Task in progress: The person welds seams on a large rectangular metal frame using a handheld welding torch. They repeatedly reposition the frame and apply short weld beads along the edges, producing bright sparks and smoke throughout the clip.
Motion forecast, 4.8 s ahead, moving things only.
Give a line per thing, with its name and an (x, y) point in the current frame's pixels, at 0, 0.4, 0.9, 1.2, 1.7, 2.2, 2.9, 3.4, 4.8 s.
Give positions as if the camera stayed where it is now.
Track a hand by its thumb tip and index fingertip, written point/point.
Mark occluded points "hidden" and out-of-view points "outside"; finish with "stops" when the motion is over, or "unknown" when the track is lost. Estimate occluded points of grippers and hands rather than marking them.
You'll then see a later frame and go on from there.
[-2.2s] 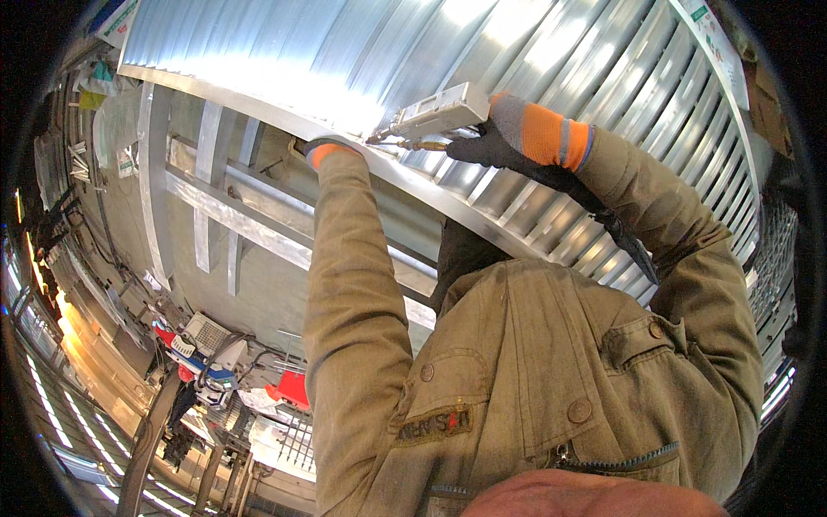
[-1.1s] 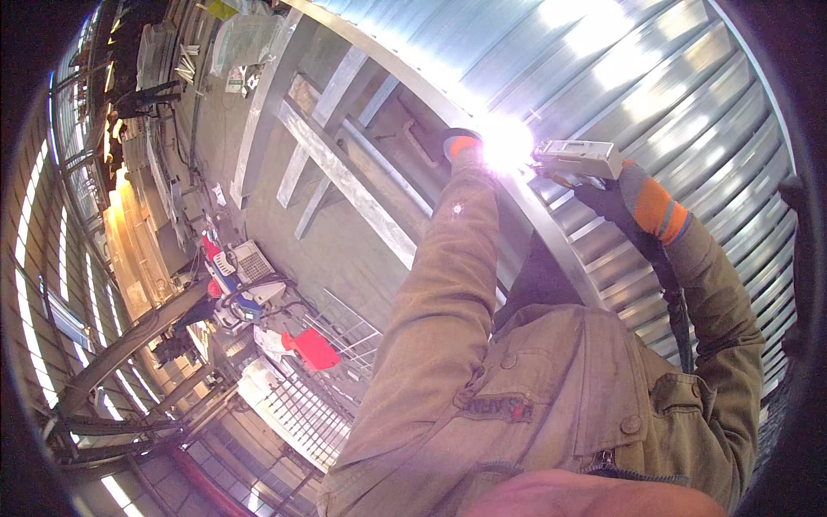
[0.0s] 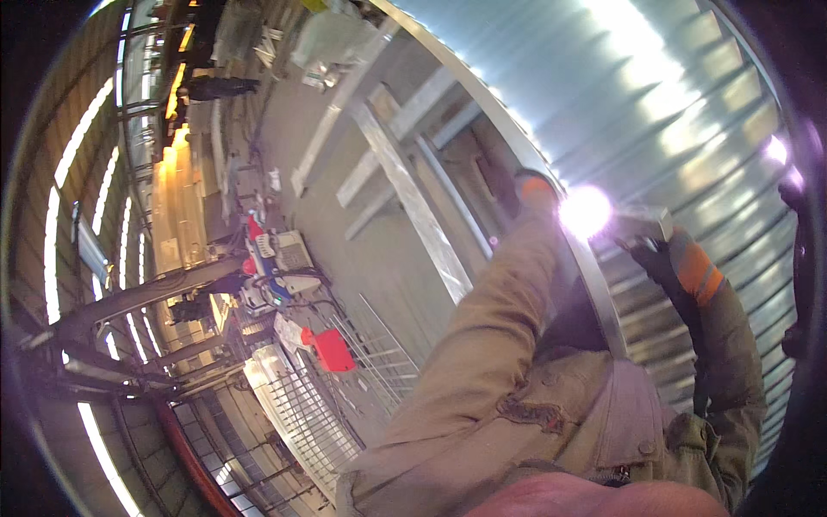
handheld laser welding torch: (640, 224) (633, 220) (640, 204) (636, 212) (633, 213) (641, 216) (645, 217) (655, 215) (657, 513)
left hand: (545, 180)/(538, 171) (541, 180)/(532, 165) (541, 189)/(533, 179) (539, 184)/(530, 176) (544, 190)/(534, 179) (549, 184)/(542, 177) (551, 177)/(543, 174) (557, 177)/(552, 174) (588, 263)/(585, 245)
right hand: (635, 246)/(633, 231) (630, 248)/(631, 232) (634, 238)/(637, 225) (628, 241)/(630, 231) (628, 246)/(630, 233) (636, 243)/(635, 226) (641, 246)/(642, 231) (658, 242)/(659, 232) outside/(652, 509)

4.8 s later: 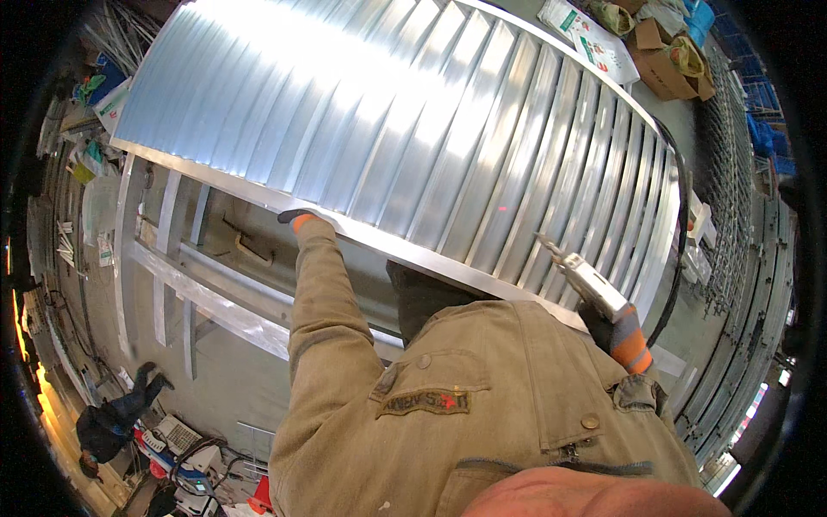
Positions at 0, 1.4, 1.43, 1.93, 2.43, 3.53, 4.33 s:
handheld laser welding torch: (592, 286) (311, 152) (310, 152) (308, 155) (306, 153) (307, 152) (287, 142)
left hand: (322, 224)/(313, 216) (315, 227)/(306, 226) (316, 227)/(306, 227) (313, 224)/(305, 224) (322, 235)/(317, 236) (325, 242)/(321, 240) (314, 225)/(311, 230)
right hand: (581, 310)/(584, 291) (316, 173)/(320, 162) (315, 173)/(319, 162) (315, 174)/(319, 165) (310, 173)/(323, 170) (311, 174)/(315, 164) (293, 172)/(298, 167)

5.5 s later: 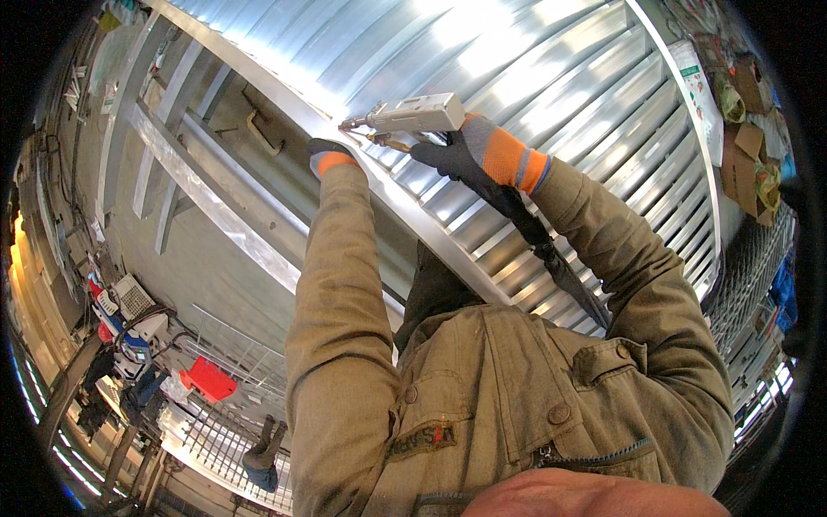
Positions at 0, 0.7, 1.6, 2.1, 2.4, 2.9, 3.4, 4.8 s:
handheld laser welding torch: (419, 116) (418, 117) (419, 114) (396, 94) (403, 91) (411, 98) (406, 103) (412, 106)
left hand: (325, 143)/(328, 137) (333, 138)/(341, 136) (333, 136)/(338, 136) (337, 136)/(334, 141) (343, 151)/(336, 148) (339, 147)/(329, 147) (339, 152)/(332, 148) (316, 135)/(325, 128)
right hand: (415, 152)/(417, 132) (413, 156)/(412, 132) (412, 151)/(407, 130) (386, 141)/(389, 126) (406, 134)/(412, 123) (406, 136)/(404, 116) (401, 143)/(402, 118) (401, 144)/(394, 127)

